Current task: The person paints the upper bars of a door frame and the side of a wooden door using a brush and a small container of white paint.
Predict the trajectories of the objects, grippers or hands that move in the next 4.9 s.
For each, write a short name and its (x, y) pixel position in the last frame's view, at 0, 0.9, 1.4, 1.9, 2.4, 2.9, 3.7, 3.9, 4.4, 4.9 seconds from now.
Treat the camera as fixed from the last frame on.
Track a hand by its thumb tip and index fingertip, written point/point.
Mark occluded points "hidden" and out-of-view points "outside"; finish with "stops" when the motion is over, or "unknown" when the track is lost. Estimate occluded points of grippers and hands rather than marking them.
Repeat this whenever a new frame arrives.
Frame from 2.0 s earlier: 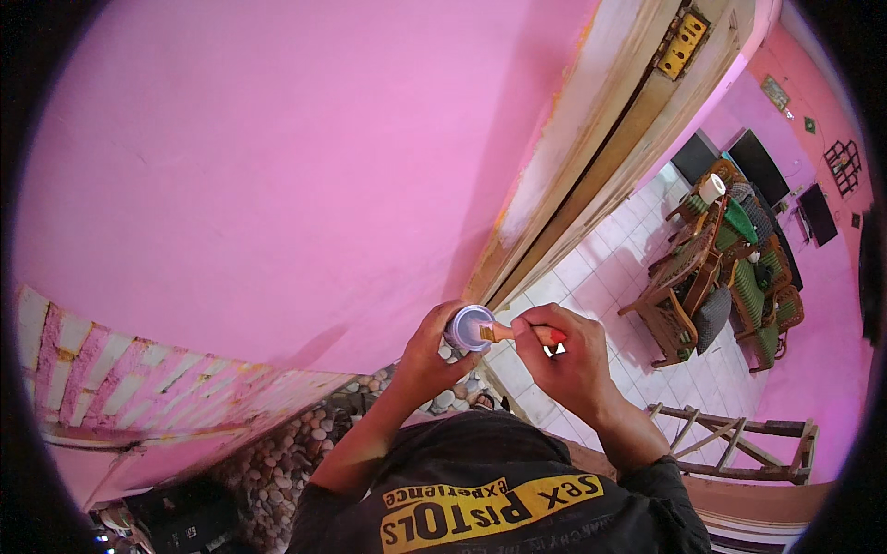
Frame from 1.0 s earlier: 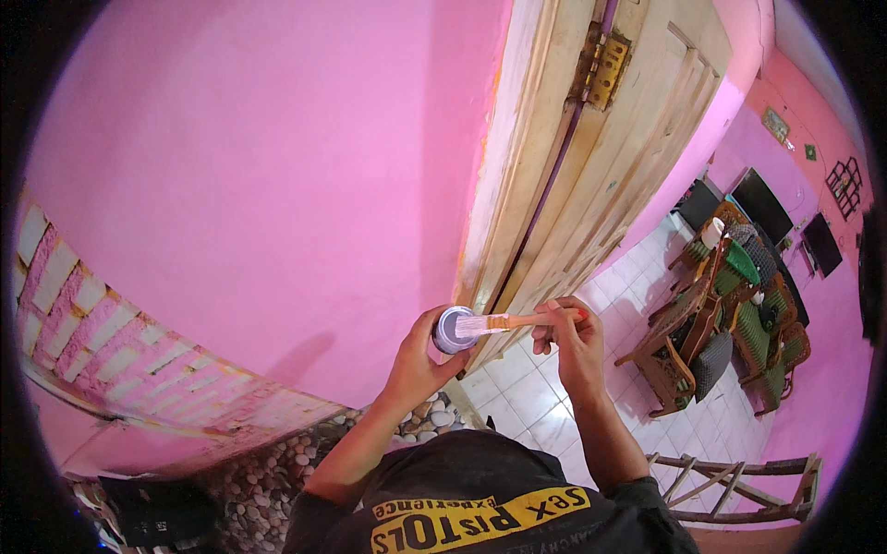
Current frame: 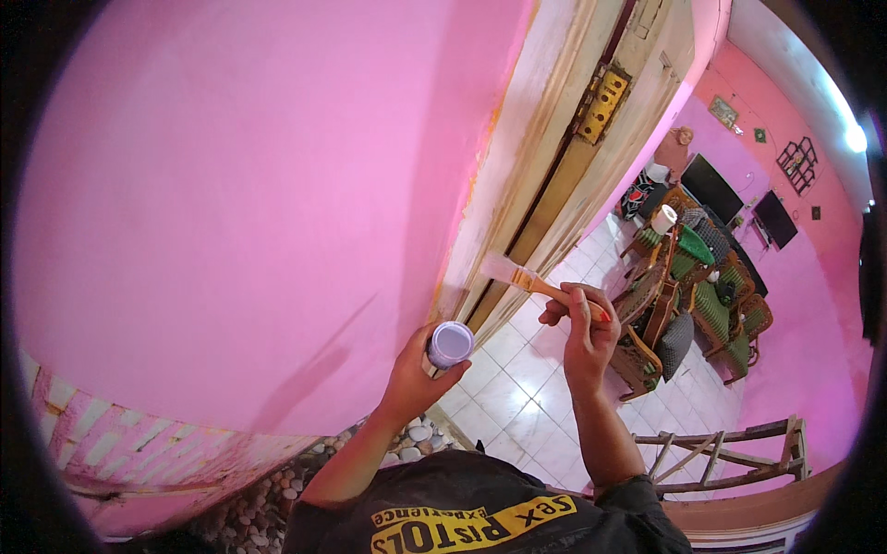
small paint container: (449, 345) (420, 392) (418, 397) (412, 401) (413, 405) (410, 408) (413, 413) (415, 412) (408, 409) (402, 412)
paintbrush with red-tipped wooden handle: (546, 289) (569, 231) (587, 206) (568, 244) (625, 166) (633, 149) (662, 83) (694, 29) outside outside
left hand: (468, 364)/(445, 324) (440, 411)/(421, 374) (436, 415)/(417, 377) (431, 419)/(410, 384) (431, 423)/(410, 385) (431, 428)/(407, 388) (432, 430)/(412, 393) (434, 432)/(412, 392) (425, 425)/(410, 389) (422, 429)/(403, 393)
right hand: (576, 291)/(564, 287) (577, 238)/(579, 230) (595, 216)/(600, 212) (581, 271)/(584, 251) (640, 213)/(635, 184) (647, 190)/(643, 161) (673, 126)/(662, 98) (713, 68)/(705, 44) (732, 20)/(718, 1) outside

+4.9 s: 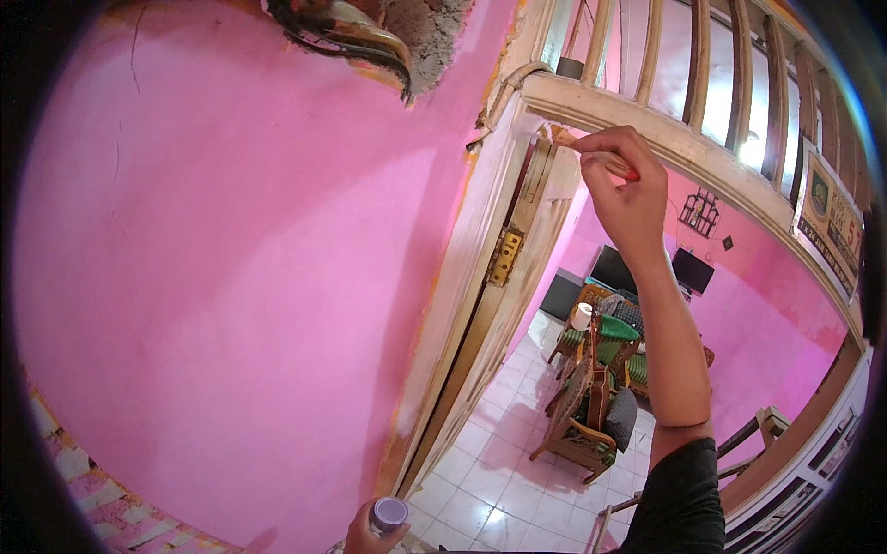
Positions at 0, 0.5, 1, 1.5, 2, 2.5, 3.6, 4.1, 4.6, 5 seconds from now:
paintbrush with red-tipped wooden handle: (579, 145) (571, 160) (566, 144) (549, 189) (554, 185) (548, 176) (517, 293) (500, 318) (524, 291) (461, 409)
right hand: (592, 164)/(587, 149) (571, 172)/(575, 158) (564, 163)/(570, 151) (558, 196)/(561, 192) (563, 188)/(567, 186) (554, 178)/(557, 174) (519, 302)/(522, 299) (504, 323)/(506, 318) (525, 303)/(526, 302) (467, 421)/(469, 414)

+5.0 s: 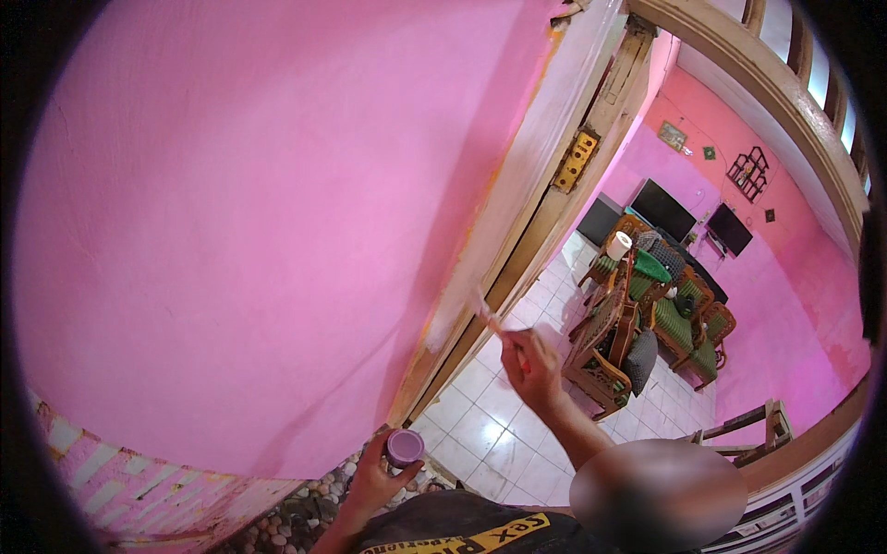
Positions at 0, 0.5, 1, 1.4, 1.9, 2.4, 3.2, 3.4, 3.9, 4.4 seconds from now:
small paint container: (403, 449) (406, 452) (402, 453) (407, 451) (407, 450) (408, 449) (414, 422) (418, 421) (421, 421) (415, 415)
paintbrush with red-tipped wooden handle: (500, 331) (544, 281) (500, 322) (493, 336) (557, 260) (504, 325) (498, 409) (476, 416) (459, 417) (473, 402)
left hand: (422, 465)/(397, 433) (424, 469)/(399, 436) (423, 469)/(398, 437) (427, 467)/(403, 434) (428, 467)/(403, 432) (427, 463)/(403, 433) (427, 438)/(408, 402) (429, 439)/(412, 400) (429, 439)/(415, 399) (429, 430)/(410, 394)
right hand: (505, 345)/(508, 338) (556, 302)/(557, 296) (499, 328)/(506, 320) (493, 348)/(501, 341) (559, 273)/(571, 266) (505, 328)/(511, 323) (508, 409)/(512, 401) (479, 418)/(483, 410) (458, 418)/(463, 412) (493, 389)/(483, 395)

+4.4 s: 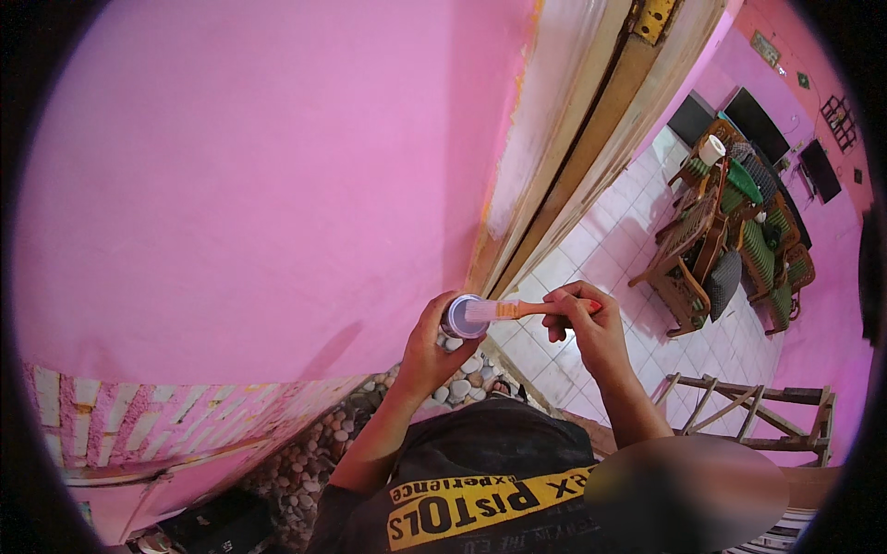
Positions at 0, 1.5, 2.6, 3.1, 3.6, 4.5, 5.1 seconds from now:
small paint container: (466, 317) (467, 311) (449, 349) (450, 356) (450, 357) (450, 354) (444, 361)
paintbrush with red-tipped wooden handle: (534, 309) (547, 251) (559, 230) (551, 252) (561, 242) (560, 232) (598, 183)
left hand: (480, 336)/(460, 292) (485, 329)/(464, 291) (468, 365)/(444, 328) (468, 372)/(445, 334) (470, 375)/(447, 336) (468, 372)/(445, 335) (465, 378)/(442, 340)
right hand: (559, 295)/(547, 301) (558, 264)/(561, 257) (563, 248)/(566, 235) (562, 276)/(561, 262) (570, 267)/(568, 250) (563, 255)/(561, 236) (604, 211)/(605, 191)

